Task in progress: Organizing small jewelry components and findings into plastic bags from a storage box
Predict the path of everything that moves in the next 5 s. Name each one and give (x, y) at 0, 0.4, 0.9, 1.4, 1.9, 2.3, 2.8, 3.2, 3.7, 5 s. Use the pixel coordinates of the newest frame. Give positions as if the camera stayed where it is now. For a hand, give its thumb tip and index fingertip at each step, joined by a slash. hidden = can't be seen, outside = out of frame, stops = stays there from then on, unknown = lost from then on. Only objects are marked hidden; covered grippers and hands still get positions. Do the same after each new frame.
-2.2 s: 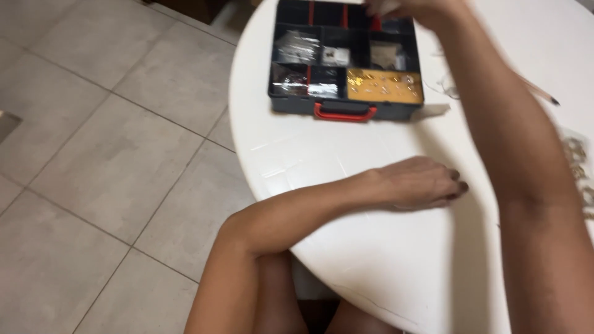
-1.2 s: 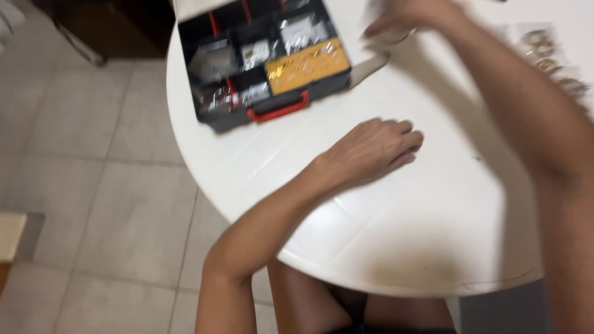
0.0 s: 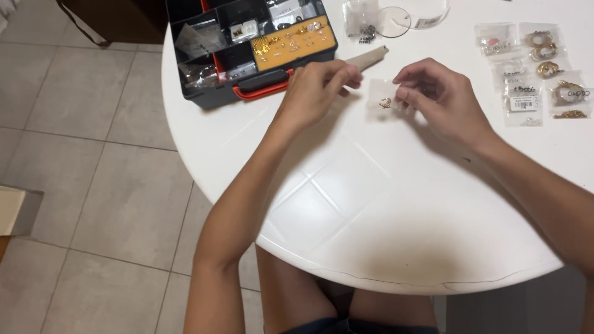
small clear plastic bag: (383, 98) (385, 86) (396, 90) (379, 109) (395, 98) (396, 99) (396, 100) (401, 87) (422, 79) (430, 82)
small gold earring: (385, 103) (389, 89) (409, 84) (408, 89) (408, 94) (413, 95) (415, 97) (385, 110) (385, 110) hidden
grey polishing cloth: (366, 59) (366, 59) (366, 59) (366, 59) (366, 59) hidden hidden hidden (367, 64) (410, 93)
left hand: (355, 71)/(359, 84) (375, 85)/(378, 87) (382, 102)/(372, 102) (373, 94)/(375, 95) (381, 112)/(384, 105) (375, 109)/(381, 97) (373, 109)/(377, 96) (373, 96)/(373, 91) (344, 70)/(336, 74) (397, 89)/(409, 86)
right hand: (398, 92)/(397, 83) (387, 105)/(410, 80) (408, 82)/(415, 75) (388, 105)/(391, 105) (411, 80)/(417, 81) (415, 77)/(421, 78) (409, 84)/(420, 74) (414, 80)/(421, 80) (428, 91)/(429, 64) (413, 92)/(425, 86)

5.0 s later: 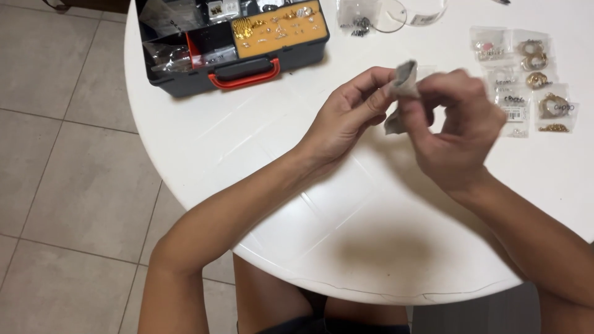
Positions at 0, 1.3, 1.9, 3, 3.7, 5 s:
small clear plastic bag: (427, 74) (427, 74) (427, 74) (427, 74) (427, 74) (390, 62)
small gold earring: hidden hidden (396, 94) (391, 84) (337, 75) (351, 86)
grey polishing cloth: (403, 93) (382, 83) (400, 98) (418, 72) (364, 134) (364, 134)
left hand: (394, 90)/(406, 86) (378, 96)/(388, 76) (395, 94)/(380, 82) (405, 95)/(403, 78) (344, 81)/(345, 71) (381, 74)/(365, 56)
right hand: (410, 93)/(424, 88) (397, 82)/(400, 74) (397, 99)/(400, 78) (412, 70)/(419, 57) (386, 94)/(388, 73) (408, 75)/(425, 68)

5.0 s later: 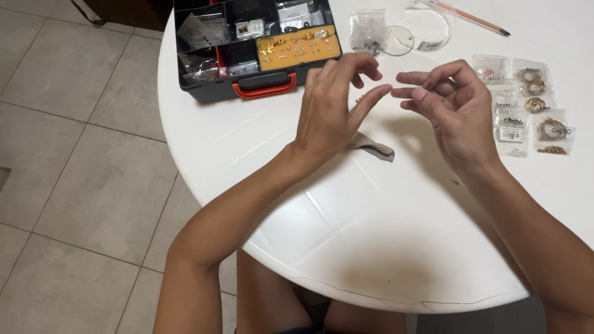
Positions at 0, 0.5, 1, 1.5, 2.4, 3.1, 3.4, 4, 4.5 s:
small clear plastic bag: (397, 79) (384, 73) (379, 66) (394, 69) (395, 84) (399, 88) (416, 70) (417, 90) (412, 88)
small gold earring: (359, 98) (359, 98) (404, 80) (390, 76) (385, 93) (392, 100) (409, 75) (412, 98) (411, 97)
left hand: (388, 88)/(376, 72) (372, 73)/(371, 63) (353, 73)/(375, 51) (373, 79)/(387, 66) (381, 78)/(386, 78) (382, 77)/(387, 76) (383, 76)/(370, 49) (382, 74)/(396, 68) (388, 81)/(392, 73)
right hand: (413, 92)/(428, 86) (381, 104)/(381, 88) (403, 80)/(407, 79) (438, 68)/(432, 46) (389, 102)/(396, 94) (399, 97)/(403, 82) (422, 79)/(430, 76) (417, 90)/(419, 90) (429, 80)/(426, 62)

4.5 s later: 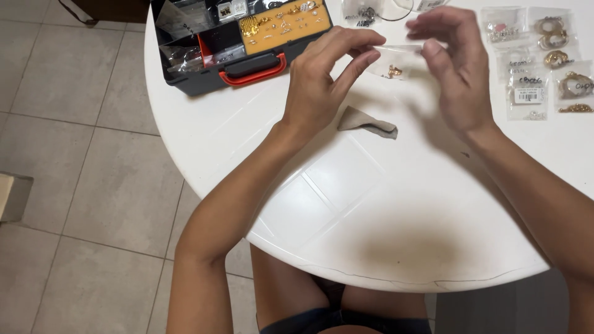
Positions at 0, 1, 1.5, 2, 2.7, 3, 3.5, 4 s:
small clear plastic bag: (394, 61) (408, 41) (435, 27) stops
small gold earring: (394, 71) (412, 48) (441, 33) stops
clear bag with handwritten code: (362, 12) (362, 12) (362, 12) (340, 21) (369, 40) (396, 56) (391, 60) (395, 57)
silver chain earring: hidden hidden hidden hidden (380, 36) (402, 66) (398, 71) (394, 76)
left hand: (376, 54)/(381, 44) (370, 54)/(370, 53) (336, 27)/(338, 36) (318, 24)/(324, 31) (365, 54)/(363, 41) (367, 52)/(377, 44) (380, 63)/(383, 67) (385, 65)/(387, 72)
right hand: (425, 47)/(420, 27) (443, 19)/(441, 25) unknown

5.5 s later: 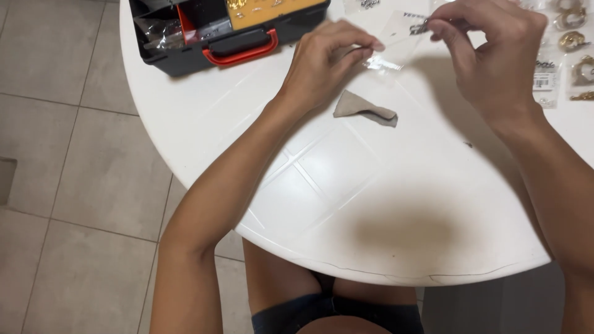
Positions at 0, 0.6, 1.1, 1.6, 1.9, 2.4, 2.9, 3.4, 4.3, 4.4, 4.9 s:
grey polishing cloth: (365, 109) (365, 109) (365, 109) (365, 109) (365, 109) (365, 109) (360, 96) (425, 46) (437, 28) (425, 39) (396, 63)
clear bag with handwritten code: (399, 42) (394, 45) (395, 38) (400, 47) (406, 40) (434, 49) (444, 44) stops
silver chain earring: (418, 30) (403, 46) (410, 41) (413, 47) (386, 72) (386, 72) (387, 60) (389, 45) (357, 101) (361, 105) (386, 76)
left hand: (370, 51)/(380, 45) (379, 49)/(376, 31) (379, 42)/(375, 22) (382, 42)/(379, 27) (383, 42)/(379, 25) (361, 78)/(370, 72) (357, 81)/(359, 75) (381, 46)/(378, 40) (352, 112)/(345, 84) (346, 98)/(351, 90) (381, 75)/(383, 27)
right hand: (433, 16)/(432, 23) (414, 38)/(427, 41) (428, 25)/(427, 24) (434, 23)/(432, 32) (438, 20)/(435, 31) (424, 60)/(437, 22) (349, 121)/(345, 102) (440, 24)/(457, 24) (456, 3)/(473, 3) (440, 18)/(455, 12) (403, 61)/(410, 65)

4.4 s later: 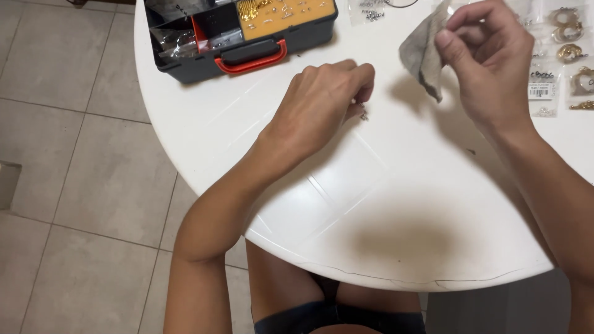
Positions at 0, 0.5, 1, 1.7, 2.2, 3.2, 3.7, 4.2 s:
grey polishing cloth: (424, 51) (398, 73) (416, 70) (408, 86) (393, 90) (383, 121) stops
clear bag with handwritten code: (441, 56) (441, 56) (441, 56) (441, 56) (441, 56) (424, 57) (409, 33) (407, 53)
silver chain earring: (363, 113) (387, 85) (399, 54) (403, 66) (380, 33) (383, 88) stops
left hand: (348, 106)/(353, 99) (382, 85)/(384, 40) (403, 60)/(393, 20) (405, 67)/(400, 51) (383, 33)/(361, 14) (402, 79)/(399, 58) (404, 68)/(384, 65) (395, 49)/(388, 30)
right hand: (437, 32)/(452, 27) (403, 72)/(410, 75) (433, 62)/(425, 58) (420, 73)/(416, 63) (390, 87)/(402, 76) (434, 44)/(441, 41) (434, 34)/(468, 24) (407, 65)/(434, 58)

